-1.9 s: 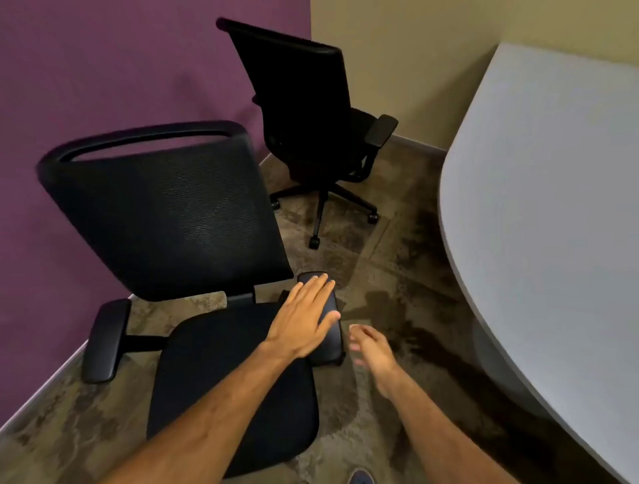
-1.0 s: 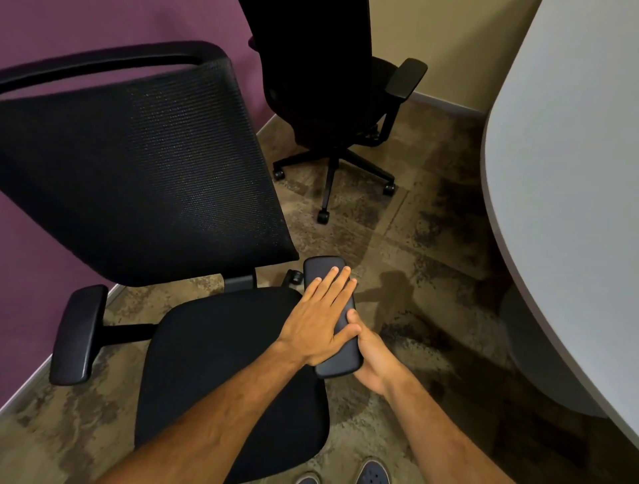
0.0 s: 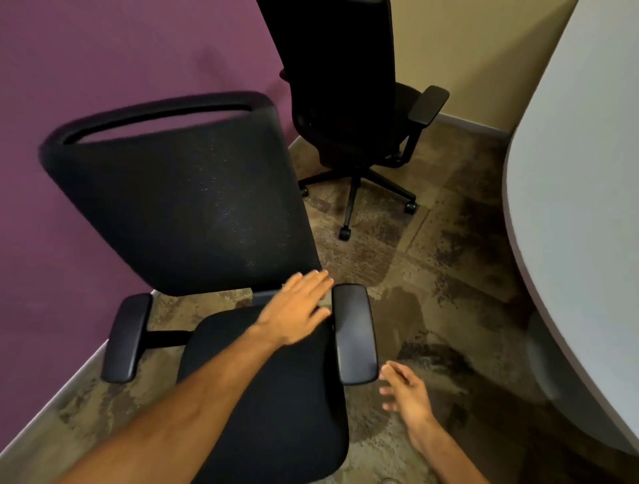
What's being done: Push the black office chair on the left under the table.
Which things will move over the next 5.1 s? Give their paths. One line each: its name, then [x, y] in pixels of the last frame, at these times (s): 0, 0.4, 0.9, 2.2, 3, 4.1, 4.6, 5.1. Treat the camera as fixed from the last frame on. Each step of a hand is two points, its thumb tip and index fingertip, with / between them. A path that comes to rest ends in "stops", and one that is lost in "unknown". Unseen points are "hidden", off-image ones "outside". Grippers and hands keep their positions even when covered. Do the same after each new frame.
black office chair: [235, 294] [235, 294] [219, 297] [260, 285] [299, 333] [396, 382] [439, 448] [522, 451]
left hand: [329, 308]/[331, 275] [152, 167]/[156, 124] [113, 146]/[116, 85] [215, 143]/[230, 96] [202, 192]/[240, 156] [317, 268]/[343, 271] [362, 356]/[388, 361] [501, 362]/[500, 353]
right hand: [382, 369]/[384, 367] [330, 422]/[339, 412] [175, 183]/[229, 151] [295, 150]/[305, 113] [183, 281]/[245, 269] outside/[344, 475] outside outside

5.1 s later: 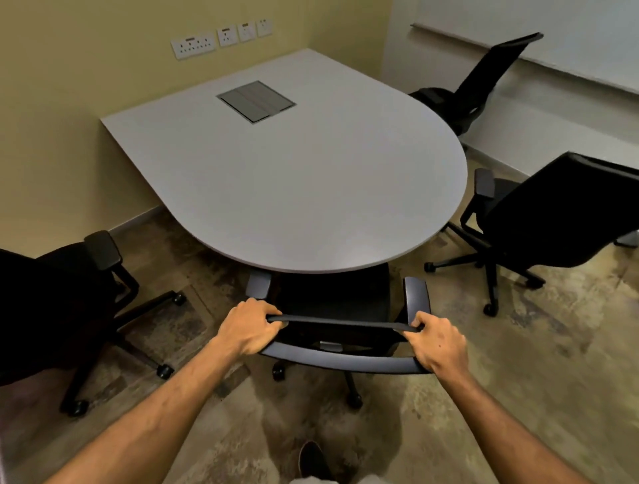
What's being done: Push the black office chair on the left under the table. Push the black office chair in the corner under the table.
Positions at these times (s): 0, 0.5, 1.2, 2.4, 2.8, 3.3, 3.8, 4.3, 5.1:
black office chair: [334, 319] [335, 321] [323, 280] hidden hidden hidden hidden [327, 285] [327, 285]
black office chair: [60, 314] [60, 314] [60, 314] [60, 314] [40, 323] [37, 291] [59, 243] [71, 205] [65, 151]
left hand: [282, 320]/[283, 315] [280, 317]/[280, 316] [275, 248]/[267, 257] outside outside outside outside outside [24, 111]/[36, 116]
right hand: [402, 330]/[416, 335] [405, 333]/[419, 336] [372, 241]/[388, 250] outside outside outside outside outside [26, 124]/[48, 139]

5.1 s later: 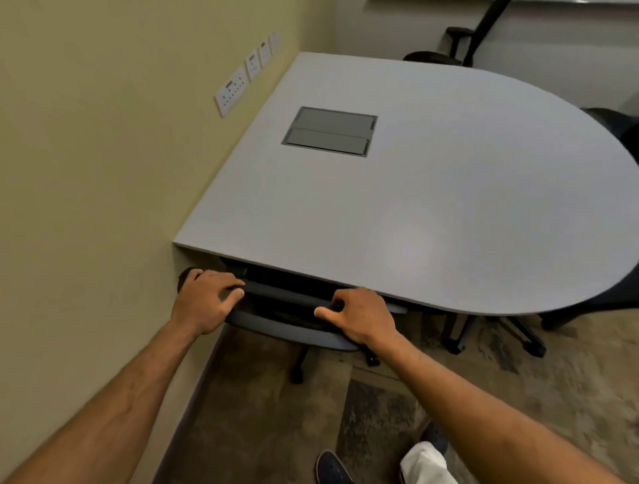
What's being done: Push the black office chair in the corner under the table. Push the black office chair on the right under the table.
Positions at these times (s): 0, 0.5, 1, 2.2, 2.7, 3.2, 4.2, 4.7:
black office chair: [290, 309] [296, 291] [309, 276] stops
black office chair: [617, 128] [617, 128] [617, 128] [617, 128] [617, 128] [617, 128] outside [619, 151]
left hand: [239, 289]/[241, 286] [246, 258]/[251, 259] [507, 240]/[496, 226] outside outside outside outside outside
right hand: [314, 306]/[336, 309] [331, 265]/[339, 276] [628, 285]/[629, 260] outside outside outside outside outside

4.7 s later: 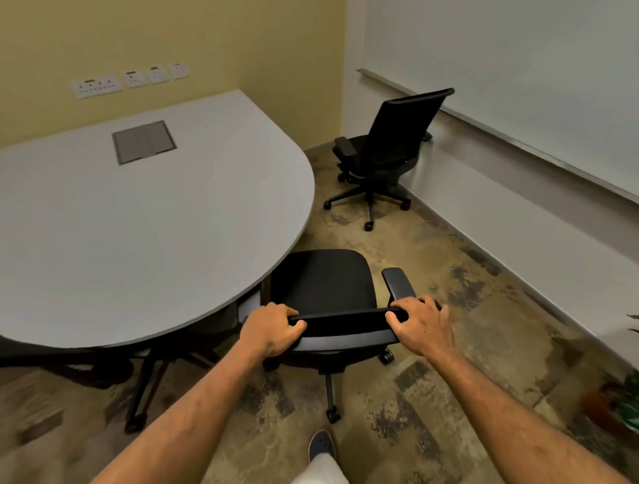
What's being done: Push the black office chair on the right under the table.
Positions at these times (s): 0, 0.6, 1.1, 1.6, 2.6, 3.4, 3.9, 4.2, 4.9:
black office chair: [324, 309] [312, 280] [325, 280] [329, 267] [342, 247] [331, 241] [317, 244] [316, 238] [320, 232]
left hand: [305, 320]/[299, 312] [325, 259]/[316, 265] [357, 252]/[340, 269] [363, 239]/[354, 254] [380, 214]/[372, 225] [365, 208]/[355, 217] [333, 201]/[332, 206] [317, 191]/[315, 198] [337, 150]/[325, 163]
right hand: [390, 312]/[391, 311] [376, 226]/[375, 229] [392, 203]/[387, 203] [389, 186]/[387, 186] [402, 164]/[397, 170] [387, 160]/[389, 162] [359, 155]/[360, 161] [339, 145]/[338, 152] [340, 130]/[330, 133]

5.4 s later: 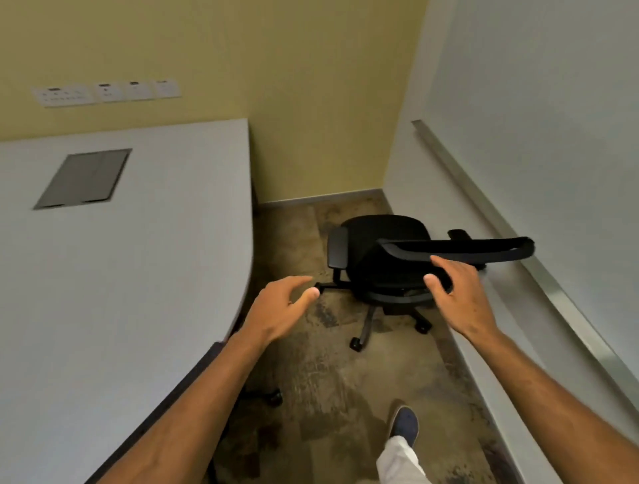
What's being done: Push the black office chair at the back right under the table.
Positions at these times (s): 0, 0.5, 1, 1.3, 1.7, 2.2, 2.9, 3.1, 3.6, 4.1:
black office chair: [404, 264] [413, 256] [405, 263] [392, 255] [361, 242] [317, 214] [290, 201] [288, 198] [281, 192] [271, 193]
left hand: [316, 287]/[312, 276] [422, 224]/[407, 217] [417, 236]/[389, 247] [405, 232]/[377, 242] [367, 217]/[353, 222] [322, 182]/[311, 195] [313, 148]/[308, 166] [318, 140]/[311, 159] [297, 130]/[281, 145] [273, 130]/[255, 145]
right hand: [428, 277]/[433, 260] [501, 244]/[502, 235] [474, 248]/[478, 245] [459, 238]/[463, 234] [424, 207]/[424, 206] [365, 164]/[362, 167] [324, 125]/[317, 129] [320, 120]/[313, 125] [293, 115]/[287, 121] [272, 116]/[266, 122]

